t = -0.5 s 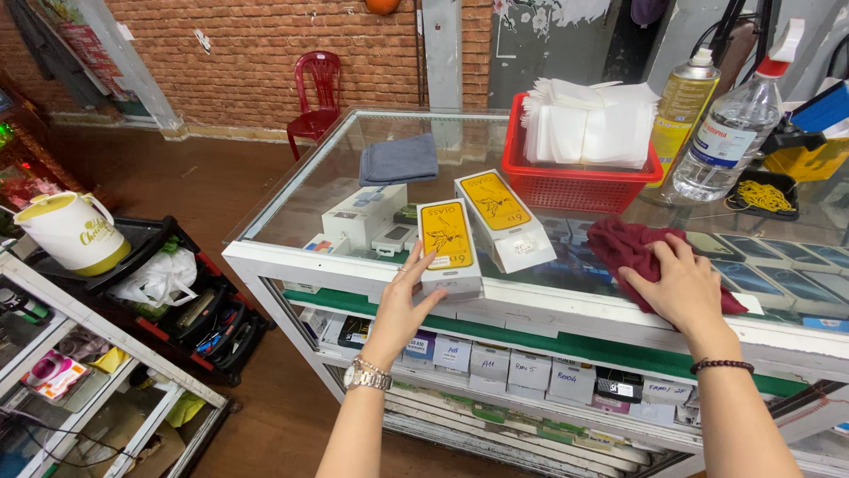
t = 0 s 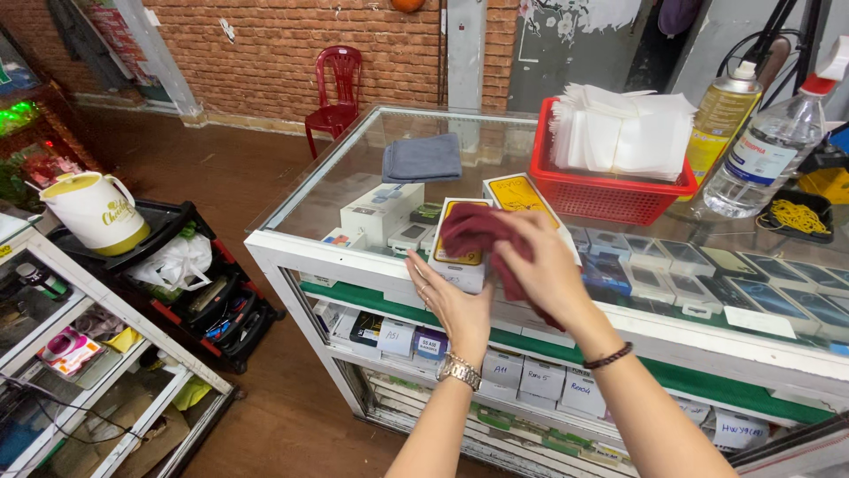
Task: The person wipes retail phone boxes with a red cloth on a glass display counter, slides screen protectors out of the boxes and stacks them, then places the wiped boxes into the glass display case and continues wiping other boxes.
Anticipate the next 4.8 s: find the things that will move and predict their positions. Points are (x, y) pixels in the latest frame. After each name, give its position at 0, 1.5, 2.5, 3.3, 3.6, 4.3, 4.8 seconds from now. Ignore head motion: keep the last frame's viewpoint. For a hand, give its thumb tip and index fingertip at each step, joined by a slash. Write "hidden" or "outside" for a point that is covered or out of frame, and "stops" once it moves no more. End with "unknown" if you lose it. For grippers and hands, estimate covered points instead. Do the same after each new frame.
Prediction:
dark red cloth: (486, 239) (441, 223) (401, 252) (408, 241) (458, 228) (468, 256) (444, 278)
yellow and white box: (459, 250) (416, 269) (435, 274) (438, 261) (442, 274) (410, 271) (419, 316)
left hand: (494, 283)/(411, 255) (411, 288)/(386, 264) (378, 283)/(398, 269) (430, 308)/(396, 270) (439, 312)/(379, 273) (392, 289)/(350, 272) (390, 319)/(411, 312)
right hand: (498, 248)/(497, 217) (451, 232)/(467, 215) (412, 289)/(410, 261) (434, 271)/(439, 248) (455, 244)/(463, 222) (476, 228)/(463, 224) (452, 324)/(445, 287)

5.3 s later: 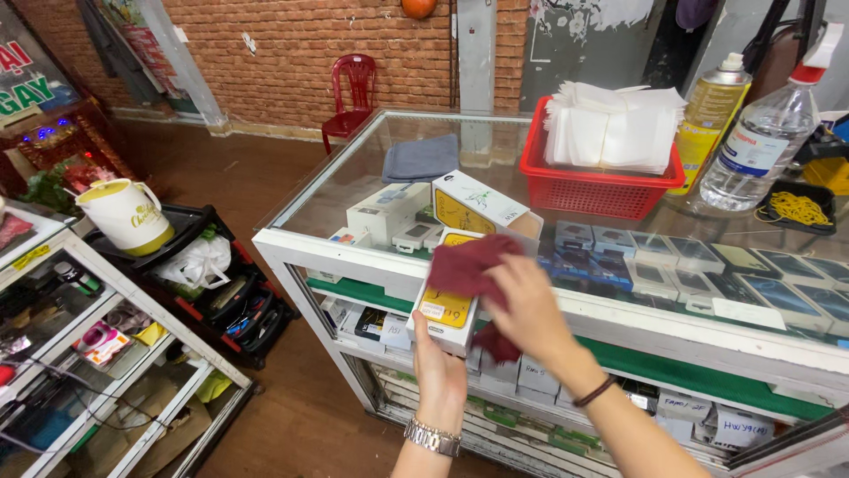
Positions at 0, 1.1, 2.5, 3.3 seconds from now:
dark red cloth: (474, 271) (632, 270) stops
yellow and white box: (450, 292) (471, 291) (748, 284) (820, 295)
bundle of screen protectors: hidden hidden outside (698, 318)
left hand: (417, 315)/(433, 299) (454, 284)/(432, 273) (725, 268)/(666, 241) (667, 292)/(693, 290)
right hand: (485, 306)/(489, 279) (525, 285)/(500, 284) outside (764, 366)/(727, 339)

